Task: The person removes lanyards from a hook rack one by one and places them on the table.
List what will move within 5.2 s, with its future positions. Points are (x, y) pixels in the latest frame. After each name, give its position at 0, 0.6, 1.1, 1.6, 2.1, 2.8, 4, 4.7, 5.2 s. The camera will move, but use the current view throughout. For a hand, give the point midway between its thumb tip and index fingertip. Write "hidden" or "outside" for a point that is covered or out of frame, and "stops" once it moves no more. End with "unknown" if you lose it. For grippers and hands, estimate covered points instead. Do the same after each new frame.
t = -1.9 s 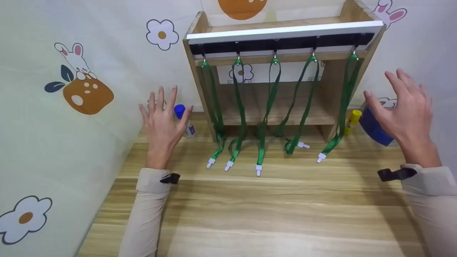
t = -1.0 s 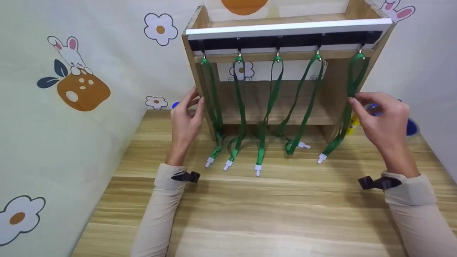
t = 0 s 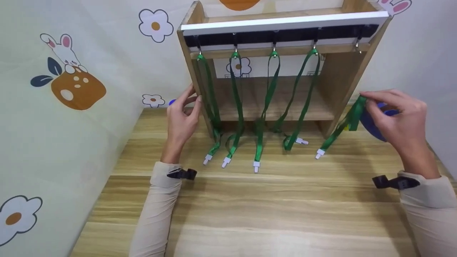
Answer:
green lanyard with white clip: (350, 120) (352, 121) (352, 120) (352, 124) (339, 122) (365, 130) (343, 150) (333, 149) (338, 148)
right hand: (362, 98) (367, 98) (367, 98) (368, 96) (369, 89) (394, 97) (335, 142) (320, 155) (324, 155)

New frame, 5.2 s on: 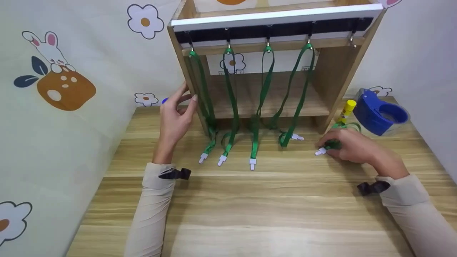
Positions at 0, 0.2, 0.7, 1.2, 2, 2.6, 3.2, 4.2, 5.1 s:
green lanyard with white clip: (296, 100) (296, 100) (296, 100) (290, 98) (291, 97) (298, 98) (297, 98) (300, 130) (292, 151)
right hand: (319, 151) (313, 132) (303, 87) (297, 80) (301, 82) (308, 79) (299, 85) (301, 114) (292, 139)

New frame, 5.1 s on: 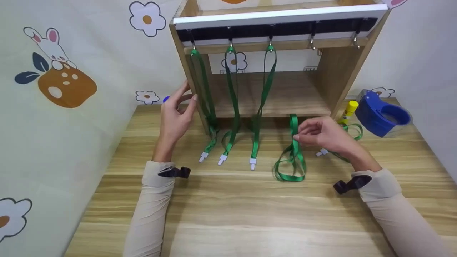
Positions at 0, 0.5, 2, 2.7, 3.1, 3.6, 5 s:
green lanyard with white clip: (261, 107) (261, 107) (261, 107) (262, 105) (260, 105) (260, 111) (258, 147)
right hand: (293, 140) (299, 149) (289, 126) (261, 93) (262, 94) (262, 108) (258, 135)

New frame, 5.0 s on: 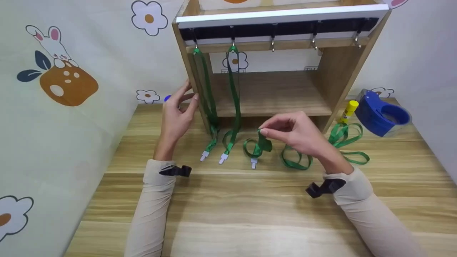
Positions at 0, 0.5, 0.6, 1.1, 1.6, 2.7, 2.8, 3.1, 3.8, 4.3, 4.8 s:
left hand: (192, 89) (192, 89) (192, 90) (193, 90) (193, 90) (193, 90) (193, 90) (194, 90) (194, 87) (236, 95) (237, 86)
right hand: (259, 134) (253, 139) (254, 138) (259, 137) (252, 147) (281, 129) (290, 127) (326, 109) (335, 99) stops

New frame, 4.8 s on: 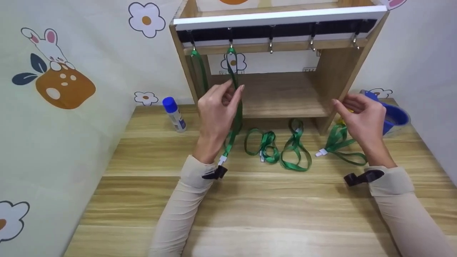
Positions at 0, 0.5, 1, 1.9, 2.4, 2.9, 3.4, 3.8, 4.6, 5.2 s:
green lanyard with white clip: (238, 111) (239, 103) (231, 103) (210, 144) (216, 163) (219, 167) (219, 163) (224, 158) (229, 149) (228, 148)
left hand: (236, 88) (234, 77) (223, 61) (207, 115) (224, 146) (220, 157) (216, 153) (219, 146) (222, 139) (199, 101)

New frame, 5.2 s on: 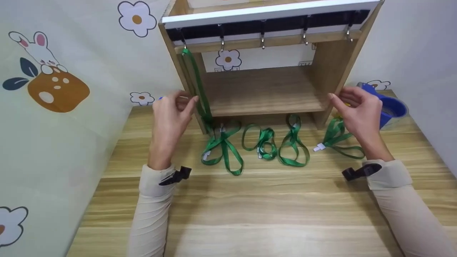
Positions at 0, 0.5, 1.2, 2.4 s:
green lanyard with white clip: (204, 106) (205, 104) (187, 106) (185, 141)
left hand: (193, 100) (204, 97) (160, 73) (175, 130)

